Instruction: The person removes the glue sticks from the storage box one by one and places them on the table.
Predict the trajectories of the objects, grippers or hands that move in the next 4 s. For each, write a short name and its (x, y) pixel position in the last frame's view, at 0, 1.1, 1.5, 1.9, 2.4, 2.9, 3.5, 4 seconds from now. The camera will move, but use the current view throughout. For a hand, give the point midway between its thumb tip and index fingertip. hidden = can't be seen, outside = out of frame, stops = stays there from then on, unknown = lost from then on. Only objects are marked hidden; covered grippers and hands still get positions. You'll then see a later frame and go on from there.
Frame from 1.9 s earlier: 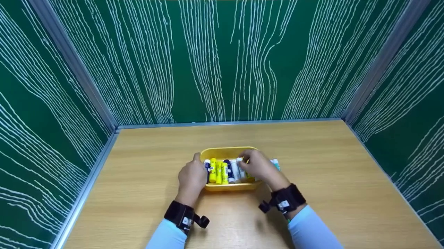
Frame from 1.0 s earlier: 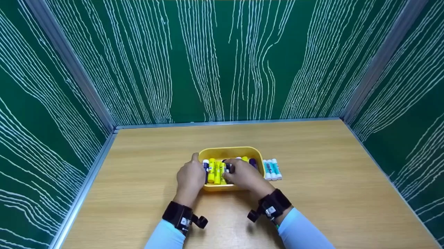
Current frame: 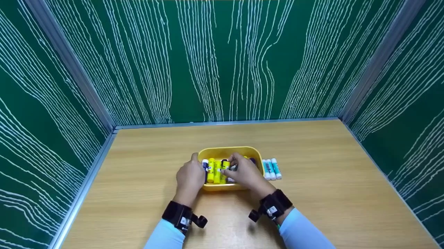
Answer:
yellow glue stick: (225, 171) (225, 170) (227, 167) (241, 153) (262, 147) (280, 155) (277, 163) (275, 164)
right hand: (234, 166) (232, 168) (235, 162) (251, 146) (274, 137) (289, 145) (284, 155) (282, 158)

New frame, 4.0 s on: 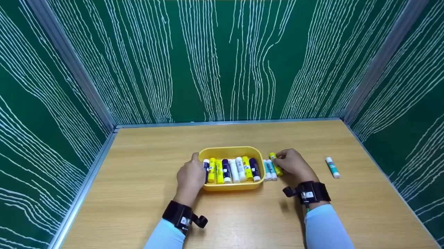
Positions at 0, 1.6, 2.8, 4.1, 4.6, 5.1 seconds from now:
teal and white glue stick: (332, 167) hidden (280, 161) (276, 168) stops
yellow glue stick: (276, 164) (284, 169) stops
right hand: (282, 158) (352, 160) (285, 155) (285, 161) (286, 156) (287, 155)

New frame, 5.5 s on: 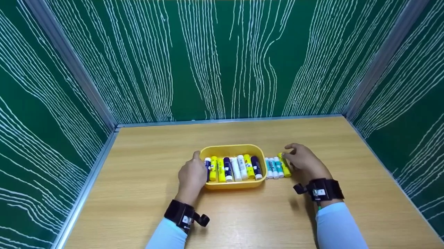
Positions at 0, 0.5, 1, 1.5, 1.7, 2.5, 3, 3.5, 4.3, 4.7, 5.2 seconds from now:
yellow glue stick: (249, 166) (249, 166) (249, 166) (249, 166) (249, 166) (247, 166) (246, 166) (245, 170) (272, 152) (288, 153) (294, 162)
right hand: (293, 150) (294, 144) (271, 145) (254, 152) (253, 155) (256, 161) (250, 163) (250, 166) (277, 145) (294, 145) (301, 153)

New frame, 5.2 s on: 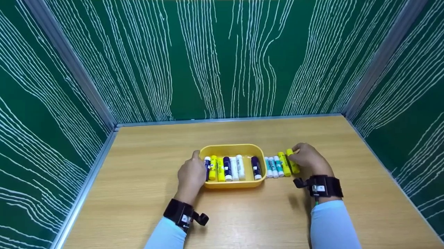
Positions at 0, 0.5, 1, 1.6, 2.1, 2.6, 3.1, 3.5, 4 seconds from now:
right hand: (300, 153) (297, 157) (297, 156) (300, 150) (286, 144) (254, 154) (245, 161) stops

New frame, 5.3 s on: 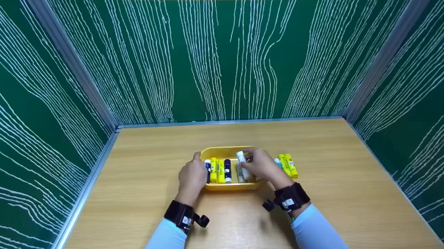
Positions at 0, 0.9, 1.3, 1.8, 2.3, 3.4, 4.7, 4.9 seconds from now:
white glue stick: (243, 164) (268, 152) (275, 151) (284, 154) (295, 158) (298, 164) stops
right hand: (249, 157) (274, 146) (282, 145) (290, 146) (301, 150) (305, 156) stops

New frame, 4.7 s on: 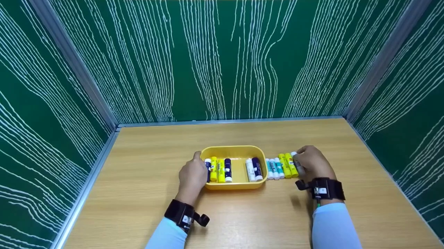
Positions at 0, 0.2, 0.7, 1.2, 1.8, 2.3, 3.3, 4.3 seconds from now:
right hand: (306, 156) (305, 154) (306, 153) (306, 151) (309, 147) (311, 156) (305, 154) (307, 154)

